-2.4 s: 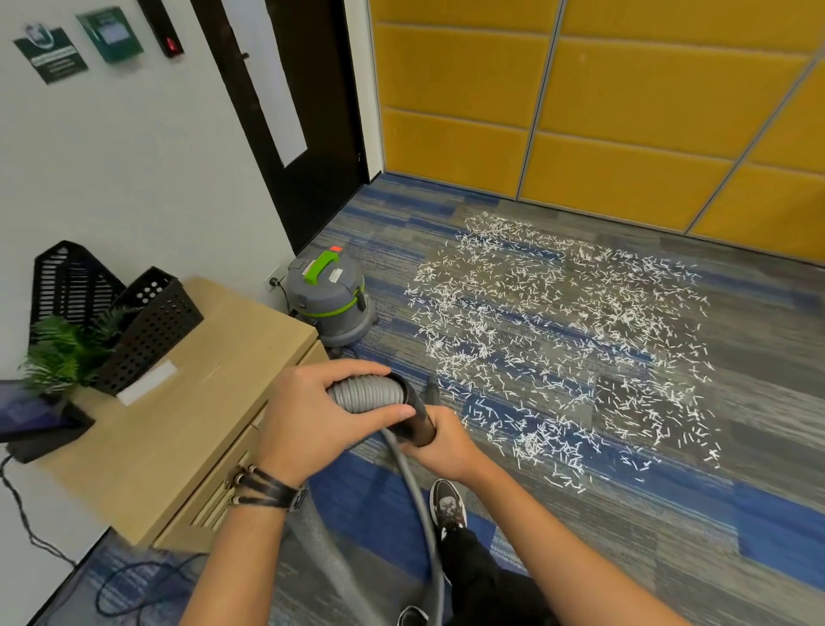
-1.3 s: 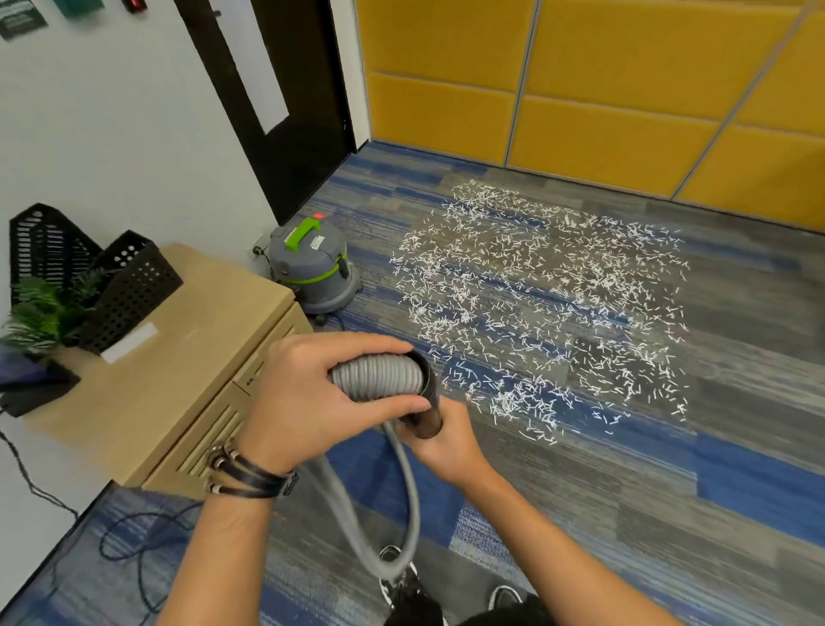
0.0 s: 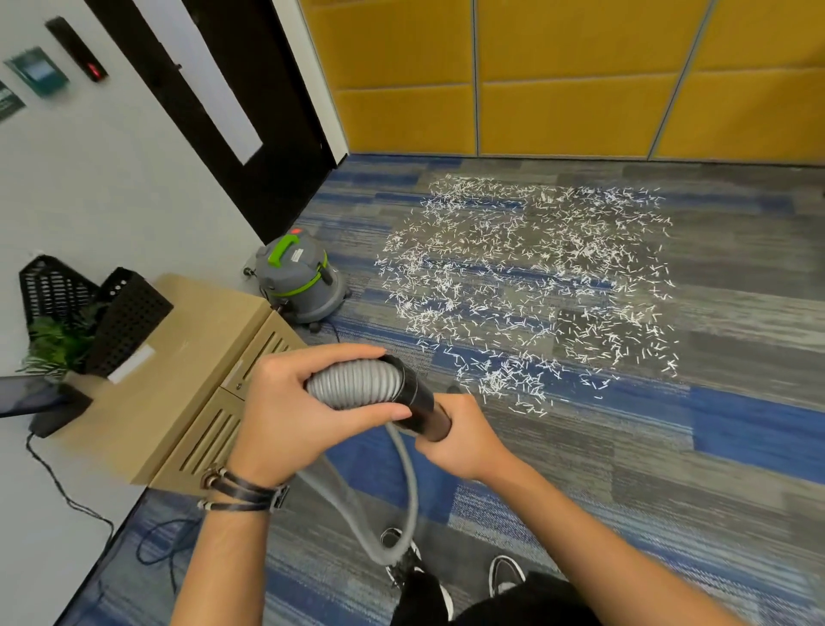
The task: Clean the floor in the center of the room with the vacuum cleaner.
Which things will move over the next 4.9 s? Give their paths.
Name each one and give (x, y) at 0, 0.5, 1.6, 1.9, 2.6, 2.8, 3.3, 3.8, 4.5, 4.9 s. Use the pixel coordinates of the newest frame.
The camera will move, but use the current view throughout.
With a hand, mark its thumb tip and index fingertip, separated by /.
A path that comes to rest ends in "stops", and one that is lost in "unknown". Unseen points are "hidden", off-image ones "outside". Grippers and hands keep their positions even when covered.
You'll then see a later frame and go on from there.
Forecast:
grey ribbed vacuum hose with black wand: (412, 396) (459, 400) (487, 393) (490, 418) (409, 371) (409, 382) (365, 377) (345, 363) (367, 352) (345, 332)
left hand: (405, 409)/(385, 352) (460, 418)/(441, 353) (493, 411)/(462, 338) (495, 437)/(475, 366) (395, 377)/(378, 328) (383, 386)/(368, 336) (332, 382)/(320, 336) (300, 361)/(293, 316) (321, 343)/(317, 300) (305, 319)/(294, 273)
right hand: (425, 434)/(439, 432) (457, 438)/(471, 437) (487, 438)/(506, 437) (489, 445)/(502, 446) (411, 402)/(424, 399) (417, 418)/(430, 415) (394, 410)/(396, 408) (380, 417)/(389, 412) (397, 402)/(403, 396) (376, 392)/(384, 386)

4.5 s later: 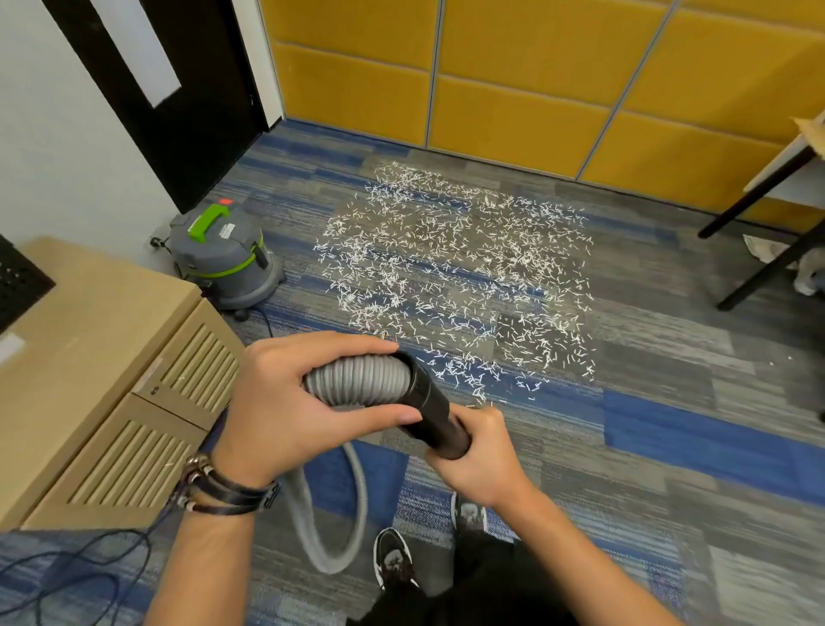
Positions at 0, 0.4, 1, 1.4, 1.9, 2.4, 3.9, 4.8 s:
grey ribbed vacuum hose with black wand: (427, 400) (413, 380) (452, 376) (470, 355) (467, 361) (481, 382) (440, 363) (478, 385)
left hand: (413, 408)/(392, 344) (412, 385)/(386, 316) (461, 378)/(436, 319) (490, 355)/(459, 296) (478, 361)/(451, 306) (491, 387)/(471, 327) (445, 363)/(429, 301) (480, 386)/(467, 329)
right hand: (435, 448)/(447, 443) (418, 440)/(434, 436) (458, 420)/(471, 418) (456, 403)/(468, 397) (473, 405)/(475, 399) (474, 419)/(488, 411) (434, 406)/(445, 399) (482, 423)/(489, 419)

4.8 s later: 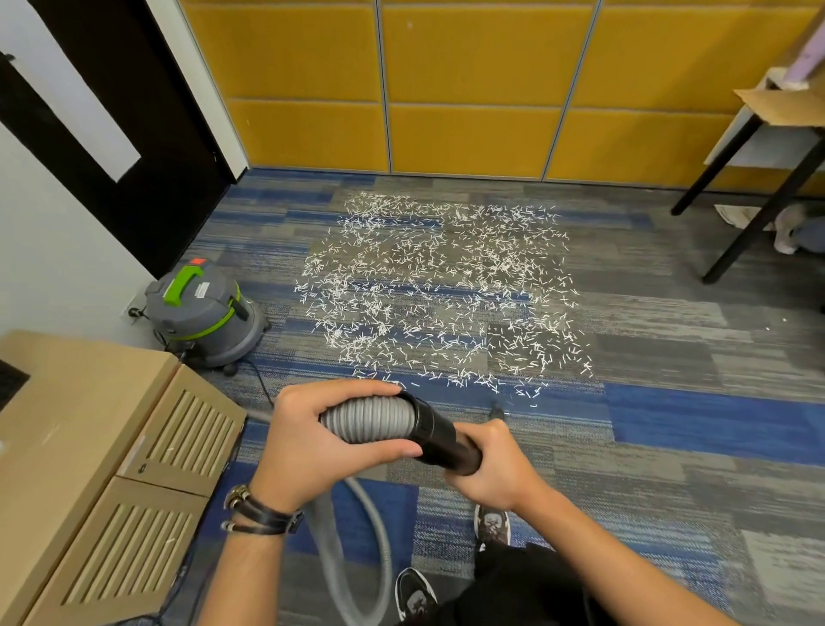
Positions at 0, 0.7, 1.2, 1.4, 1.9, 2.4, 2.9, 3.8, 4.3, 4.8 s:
grey ribbed vacuum hose with black wand: (433, 432) (476, 379) (490, 377) (479, 371) (493, 366) (457, 341) (499, 338) (471, 353) (445, 359) (403, 390)
left hand: (417, 447)/(401, 385) (477, 380)/(454, 327) (490, 371)/(471, 325) (477, 358)/(457, 307) (498, 352)/(479, 314) (454, 318)/(434, 277) (503, 323)/(485, 290) (477, 341)/(454, 300) (443, 354)/(417, 312) (396, 396)/(372, 351)
right hand: (453, 465)/(460, 459) (479, 414)/(490, 410) (498, 418)/(508, 415) (490, 419)/(502, 413) (496, 402)/(502, 399) (469, 399)/(482, 396) (511, 382)/(520, 378) (481, 393)/(486, 390) (457, 399)/(460, 393) (410, 423)/(416, 419)

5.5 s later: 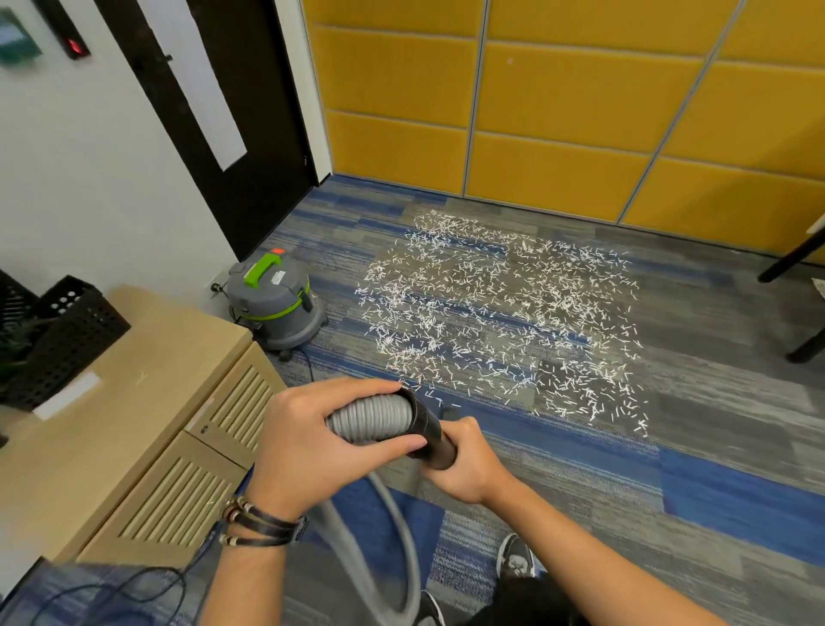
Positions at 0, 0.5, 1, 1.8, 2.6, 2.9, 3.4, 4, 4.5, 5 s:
grey ribbed vacuum hose with black wand: (425, 426) (400, 393) (407, 327) (434, 276) (409, 263) (380, 240) (350, 246) (344, 251) (325, 242) (321, 253)
left hand: (421, 434)/(397, 384) (397, 396)/(371, 355) (406, 309)/(378, 278) (447, 261)/(420, 236) (419, 244)/(396, 221) (383, 217)/(359, 193) (347, 224)/(331, 202) (339, 234)/(324, 213) (312, 215)/(298, 196) (305, 228)/(296, 206)
right hand: (424, 457)/(431, 454) (400, 421)/(401, 415) (414, 372)/(422, 367) (424, 318)/(433, 301) (406, 306)/(418, 289) (383, 285)/(395, 278) (354, 291)/(363, 281) (341, 288)/(345, 278) (331, 285)/(338, 284) (326, 295)/(337, 295)

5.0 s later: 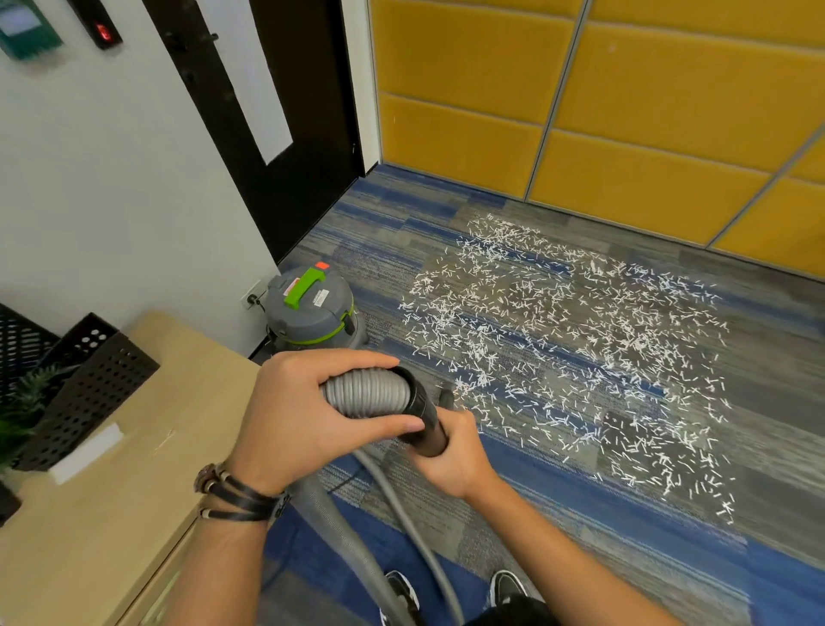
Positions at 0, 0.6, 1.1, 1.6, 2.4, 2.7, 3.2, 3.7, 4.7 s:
grey ribbed vacuum hose with black wand: (420, 409) (390, 444) (487, 487) (600, 572) outside outside outside outside outside
left hand: (420, 426)/(398, 363) (379, 474)/(361, 402) (503, 534)/(468, 458) outside/(634, 561) outside outside outside outside outside
right hand: (412, 440)/(429, 444) (387, 464)/(396, 471) (469, 501)/(486, 505) (545, 563)/(571, 573) (591, 612)/(615, 623) outside (540, 625)/outside outside outside

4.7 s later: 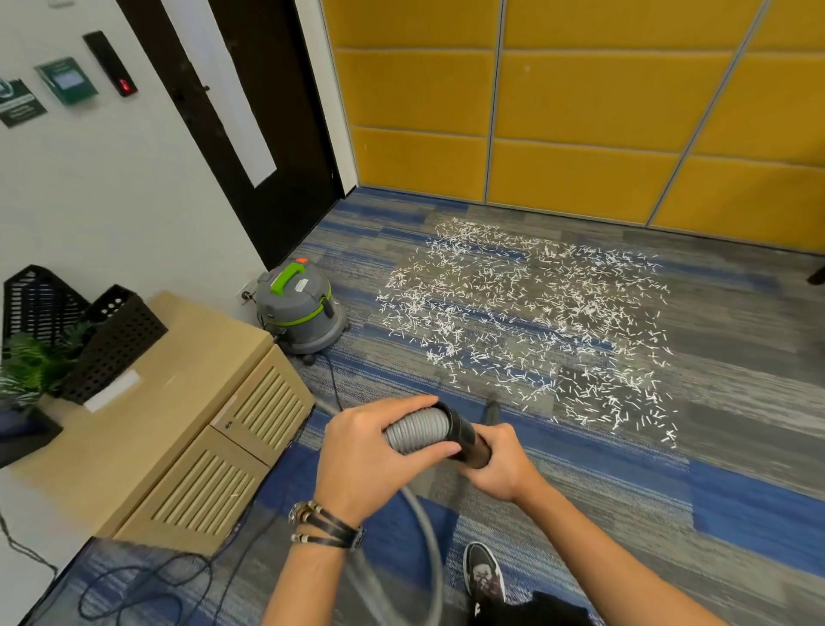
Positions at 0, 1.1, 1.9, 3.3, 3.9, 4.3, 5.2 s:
grey ribbed vacuum hose with black wand: (460, 434) (456, 476) (680, 414) (804, 424) outside outside outside
left hand: (457, 446)/(437, 397) (440, 496)/(421, 438) (736, 421)/(688, 364) outside/(823, 370) outside outside outside
right hand: (459, 460)/(466, 458) (472, 500)/(475, 501) (655, 456)/(673, 457) (759, 462)/(788, 460) (787, 446)/(808, 446) (783, 436)/outside outside

